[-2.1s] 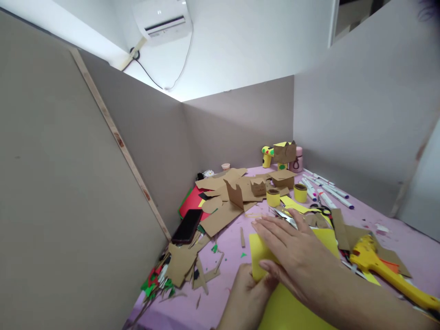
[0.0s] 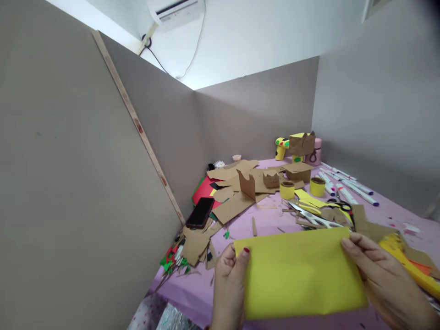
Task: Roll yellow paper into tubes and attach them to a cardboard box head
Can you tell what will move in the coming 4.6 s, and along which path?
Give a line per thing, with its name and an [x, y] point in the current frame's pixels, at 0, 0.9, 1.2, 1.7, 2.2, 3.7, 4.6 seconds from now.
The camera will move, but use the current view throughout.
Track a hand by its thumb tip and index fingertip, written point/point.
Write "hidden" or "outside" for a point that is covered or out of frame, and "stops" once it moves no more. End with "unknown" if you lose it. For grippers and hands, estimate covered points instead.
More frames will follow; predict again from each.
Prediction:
yellow paper sheet: [301, 275] [286, 284] [288, 289] [287, 288] [291, 288] [284, 284] [278, 282]
left hand: [251, 247]/[250, 245] [252, 248]/[247, 238] [249, 248]/[248, 242] [246, 249]/[255, 251] [275, 268]/[278, 262] [276, 291]/[265, 259] [258, 326]/[276, 313]
right hand: [337, 242]/[339, 240] [312, 255]/[312, 254] [315, 255]/[307, 246] [318, 258]/[306, 248] [319, 258]/[306, 246] outside/[291, 290] [302, 329]/[290, 293]

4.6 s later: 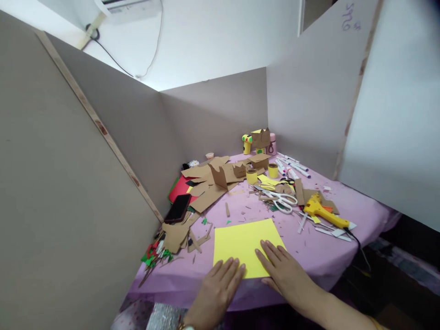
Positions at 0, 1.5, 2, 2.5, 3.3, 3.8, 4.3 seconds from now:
yellow paper sheet: [246, 247] [255, 264] [242, 252] [244, 253] [243, 248] [239, 245] [236, 222]
left hand: [232, 281]/[244, 268] [230, 280]/[235, 275] unknown
right hand: [265, 275]/[255, 253] [280, 271]/[264, 256] [260, 245]/[270, 260] [258, 246]/[258, 247] [259, 235]/[255, 241] [258, 236]/[253, 233] [252, 219]/[249, 212]

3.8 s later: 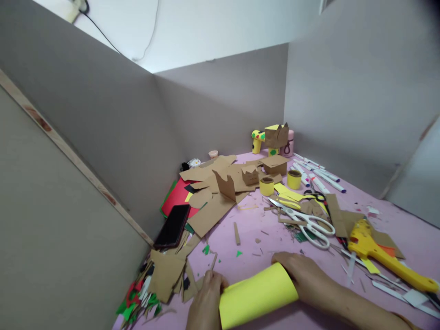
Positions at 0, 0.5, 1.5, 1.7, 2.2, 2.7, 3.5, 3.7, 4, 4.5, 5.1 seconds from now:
yellow paper sheet: [258, 295] [254, 264] [274, 192] [266, 201] [263, 200] [269, 198] [270, 199] [272, 206] [271, 205] [273, 205] [285, 205]
left hand: [217, 304]/[228, 295] [235, 268]/[232, 267] [238, 189]/[244, 186] [258, 187]/[261, 190] [262, 187]/[261, 190] [277, 189]/[263, 187] [277, 189]/[268, 186] [268, 184]/[255, 180] [249, 182]/[246, 182] [247, 186]/[250, 186] [265, 185]/[267, 195]
right hand: [285, 283]/[277, 278] [278, 262]/[273, 249] [281, 193]/[273, 192] unknown

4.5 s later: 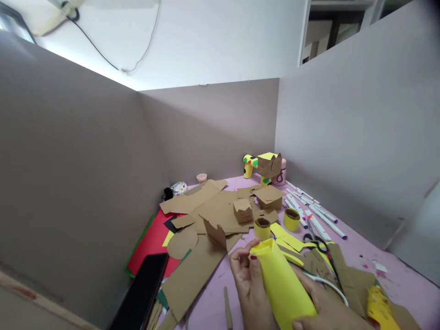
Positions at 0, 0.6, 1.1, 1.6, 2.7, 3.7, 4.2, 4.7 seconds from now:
yellow paper sheet: [283, 288] [300, 294] [287, 286] [309, 321] [316, 325] [307, 321] [304, 326] [301, 311]
left hand: [248, 256]/[251, 254] [273, 260]/[275, 273] [295, 287]/[293, 297] [308, 312]/[301, 323] [317, 317]/[305, 317] [295, 302]/[293, 314] [287, 294]/[283, 309] [246, 258]/[241, 275]
right hand: outside/[271, 265] [316, 327]/[276, 266] [290, 283]/[297, 296] [308, 310]/[316, 318] [311, 300]/[312, 311] [309, 308]/[309, 314] [307, 300]/[312, 310] [324, 268]/[332, 287]

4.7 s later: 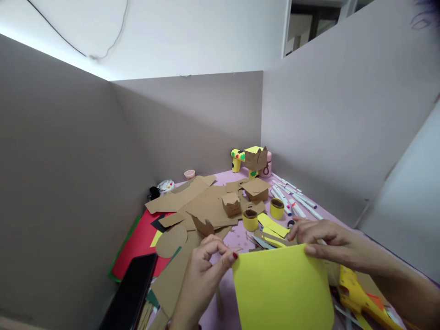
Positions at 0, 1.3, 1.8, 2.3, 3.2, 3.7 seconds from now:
yellow paper sheet: [283, 291] [270, 319] [257, 306] [266, 305] [273, 311] [270, 303]
right hand: [303, 251]/[310, 266] [280, 291]/[279, 301] [272, 272]/[272, 282] [280, 269]/[260, 256] outside/[257, 294] [269, 311]/[256, 265]

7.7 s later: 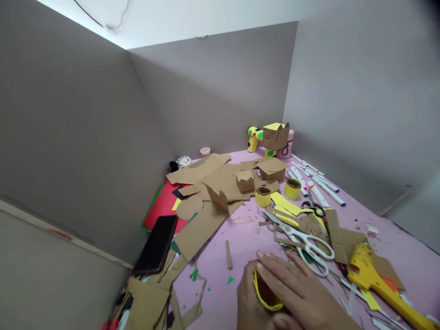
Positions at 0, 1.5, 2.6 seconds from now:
yellow paper sheet: [267, 291] [265, 284] [255, 265]
left hand: [287, 287]/[271, 272] [240, 276]/[235, 228] [257, 262]/[248, 244]
right hand: [273, 322]/[260, 272] outside/[246, 285] [259, 307]/[251, 260]

